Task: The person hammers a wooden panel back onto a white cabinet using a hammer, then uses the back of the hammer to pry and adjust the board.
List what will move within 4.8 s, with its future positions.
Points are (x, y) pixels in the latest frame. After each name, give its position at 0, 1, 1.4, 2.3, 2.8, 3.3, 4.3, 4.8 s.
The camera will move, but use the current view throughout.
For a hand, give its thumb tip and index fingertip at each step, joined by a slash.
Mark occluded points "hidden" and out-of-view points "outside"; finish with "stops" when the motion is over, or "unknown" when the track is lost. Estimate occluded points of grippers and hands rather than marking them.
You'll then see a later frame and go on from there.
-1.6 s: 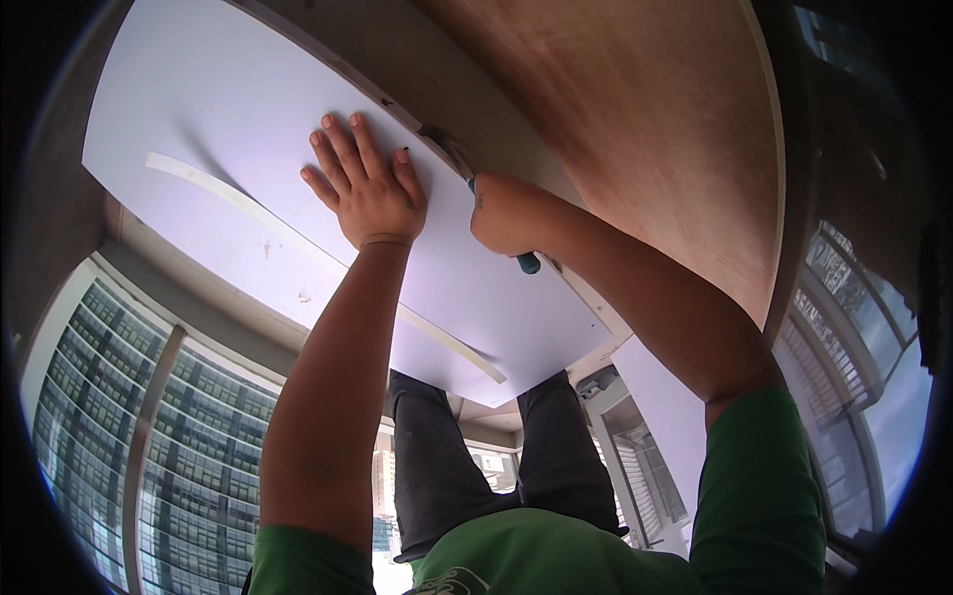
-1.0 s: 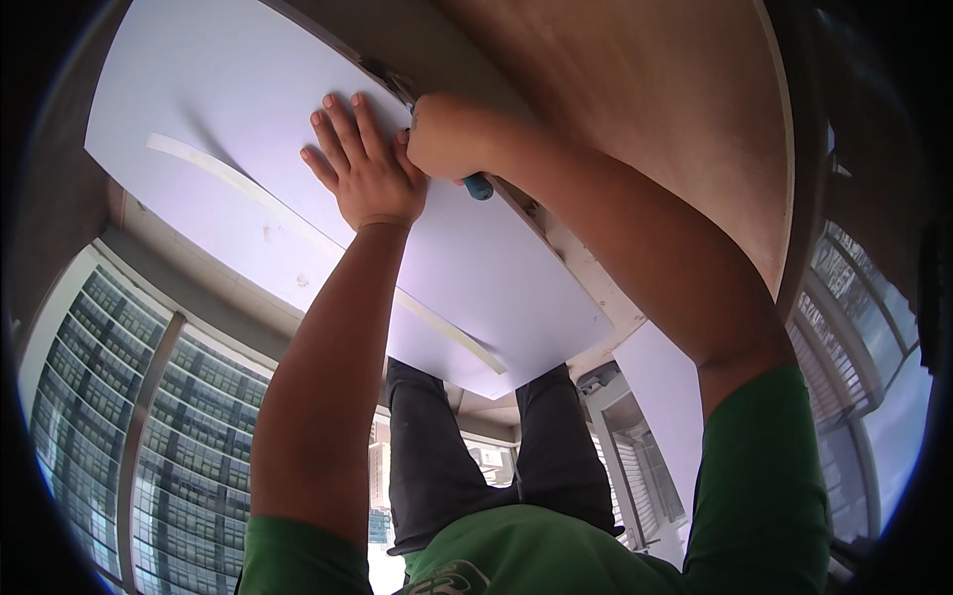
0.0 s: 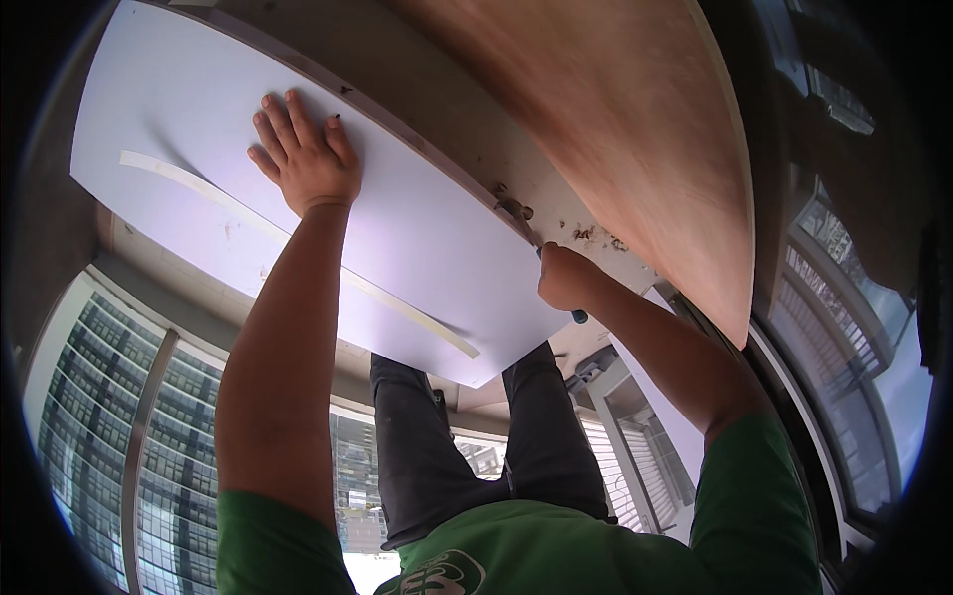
claw hammer with teal handle: (539, 251) (524, 235) (481, 198) (458, 182) (570, 286) (612, 343) (608, 347) (607, 299)
right hand: (548, 276)/(550, 266) (535, 255)/(537, 254) (502, 224)/(499, 223) (476, 210)/(473, 203) (567, 310)/(576, 303) (593, 368)/(597, 366) (592, 359)/(592, 359) (602, 310)/(599, 318)

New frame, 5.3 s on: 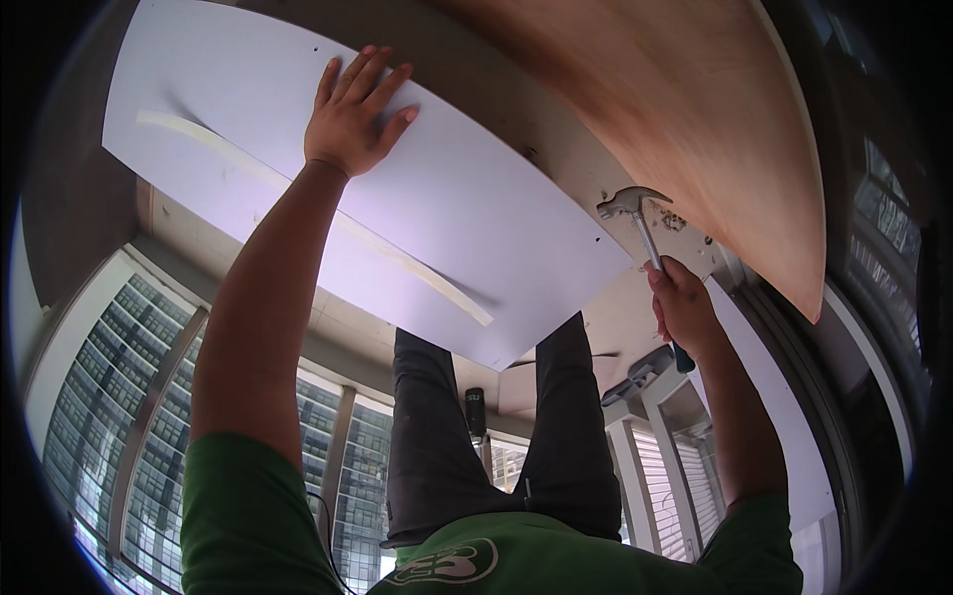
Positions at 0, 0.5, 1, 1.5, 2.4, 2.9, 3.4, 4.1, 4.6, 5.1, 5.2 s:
claw hammer with teal handle: (655, 266) (662, 277) (675, 286) (682, 292) (662, 280) (650, 237) (586, 152) (568, 151) (588, 148) (641, 256) (641, 259)
right hand: (651, 272)/(652, 293) (664, 280)/(664, 298) (671, 293)/(673, 310) (677, 300)/(677, 318) (660, 284)/(656, 297) (636, 255)/(637, 258) (558, 168)/(560, 159) (548, 179)/(544, 160) (565, 170)/(568, 163) (632, 260)/(640, 275) (633, 263)/(641, 278)

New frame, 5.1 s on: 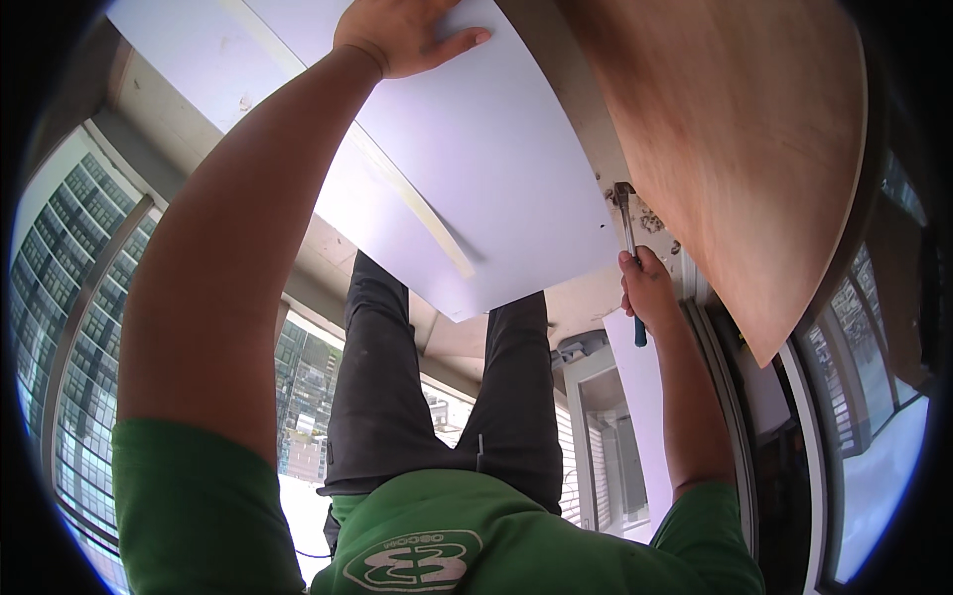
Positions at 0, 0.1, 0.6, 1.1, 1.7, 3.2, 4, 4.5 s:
claw hammer with teal handle: (631, 253) (630, 256) (624, 252) (617, 229) (596, 181) (614, 219) (622, 262) (591, 189)
right hand: (622, 254)/(624, 270) (622, 257)/(623, 273) (609, 255)/(616, 267) (601, 232)/(608, 243) (579, 188)/(587, 201) (599, 223)/(604, 232) (612, 266)/(613, 272) (580, 195)/(583, 206)

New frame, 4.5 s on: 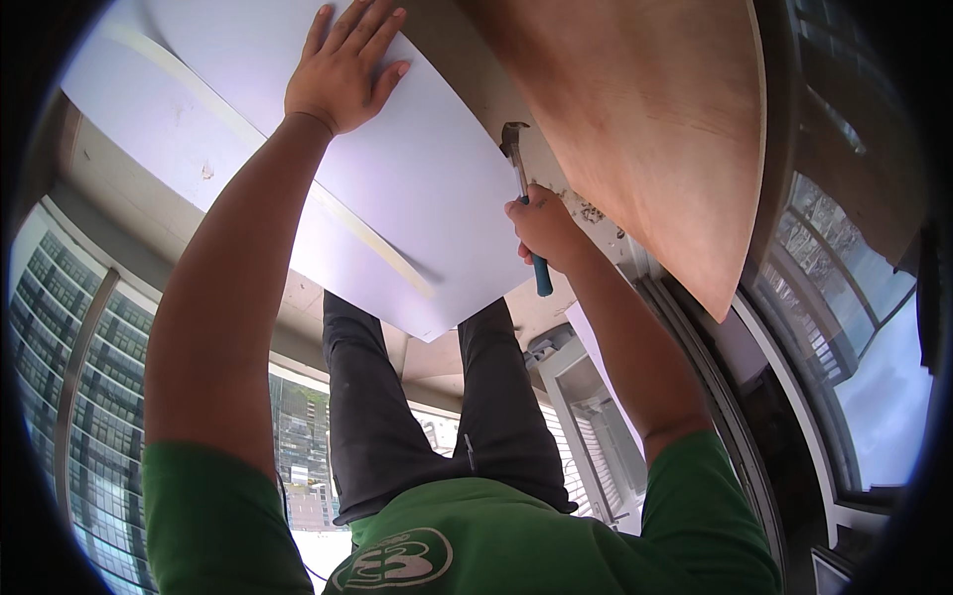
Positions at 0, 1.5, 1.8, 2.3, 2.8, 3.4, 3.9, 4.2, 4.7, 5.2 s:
claw hammer with teal handle: (524, 198) (537, 201) (560, 162) (525, 64) (531, 100) (554, 159) (497, 125) (499, 155) (469, 109) (473, 131)
right hand: (515, 206)/(520, 215) (517, 223)/(526, 185) (519, 197)/(505, 181) (512, 64)/(488, 84) (507, 96)/(500, 111) (539, 173)/(535, 171) (488, 147)/(494, 144) (486, 163)/(494, 173) (458, 123)/(465, 130) (465, 146)/(468, 153)

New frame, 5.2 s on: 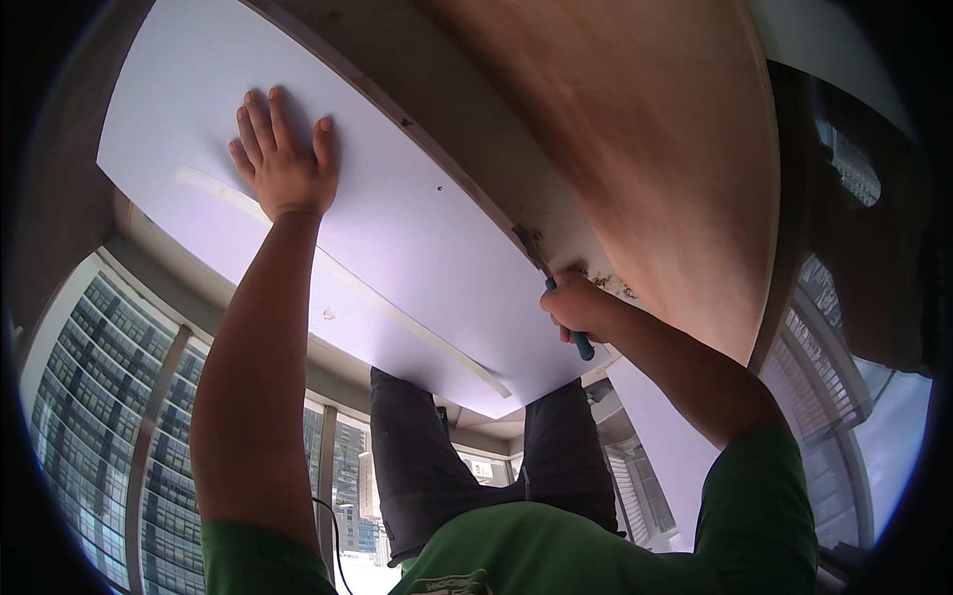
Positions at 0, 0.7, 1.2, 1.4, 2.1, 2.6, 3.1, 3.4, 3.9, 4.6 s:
claw hammer with teal handle: (549, 286) (490, 215) (436, 160) (420, 143) (427, 151) (523, 244) (491, 212) (471, 185) (440, 153) (342, 71)
right hand: (545, 303)/(544, 301) (495, 240)/(496, 237) (438, 187)/(441, 183) (422, 173)/(424, 169) (429, 174)/(435, 174) (523, 269)/(524, 264) (486, 234)/(492, 232) (474, 216)/(478, 213) (441, 180)/(446, 174) (337, 91)/(342, 90)

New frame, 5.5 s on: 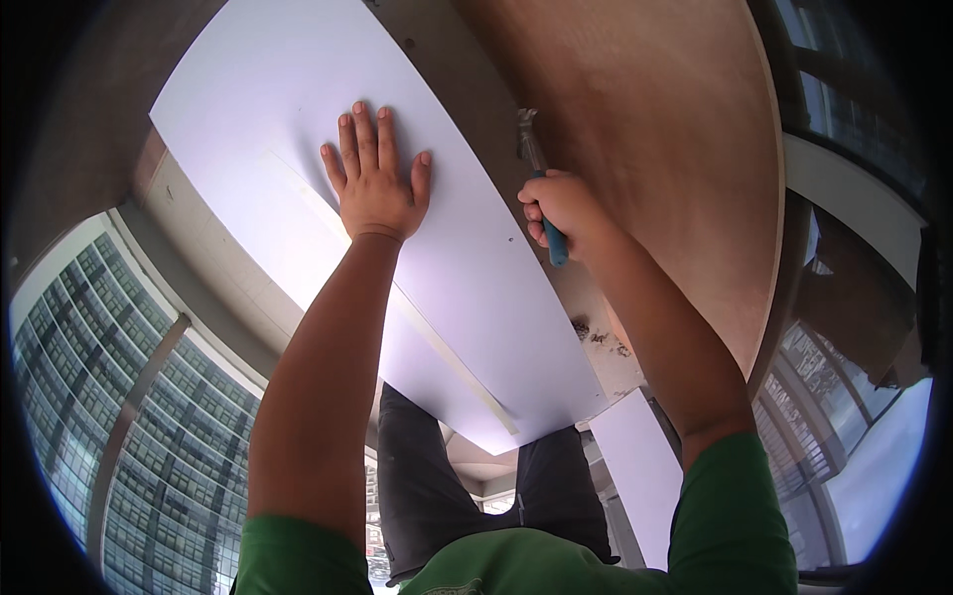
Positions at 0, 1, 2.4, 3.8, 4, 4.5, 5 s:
claw hammer with teal handle: (541, 178) (467, 110) (535, 199) (596, 259) (639, 277) (610, 279) (609, 305)
right hand: (524, 198)/(528, 196) (462, 137)/(456, 124) (528, 222)/(527, 215) (591, 274)/(592, 262) (633, 285)/(624, 274) (599, 282)/(592, 262) (598, 305)/(584, 274)

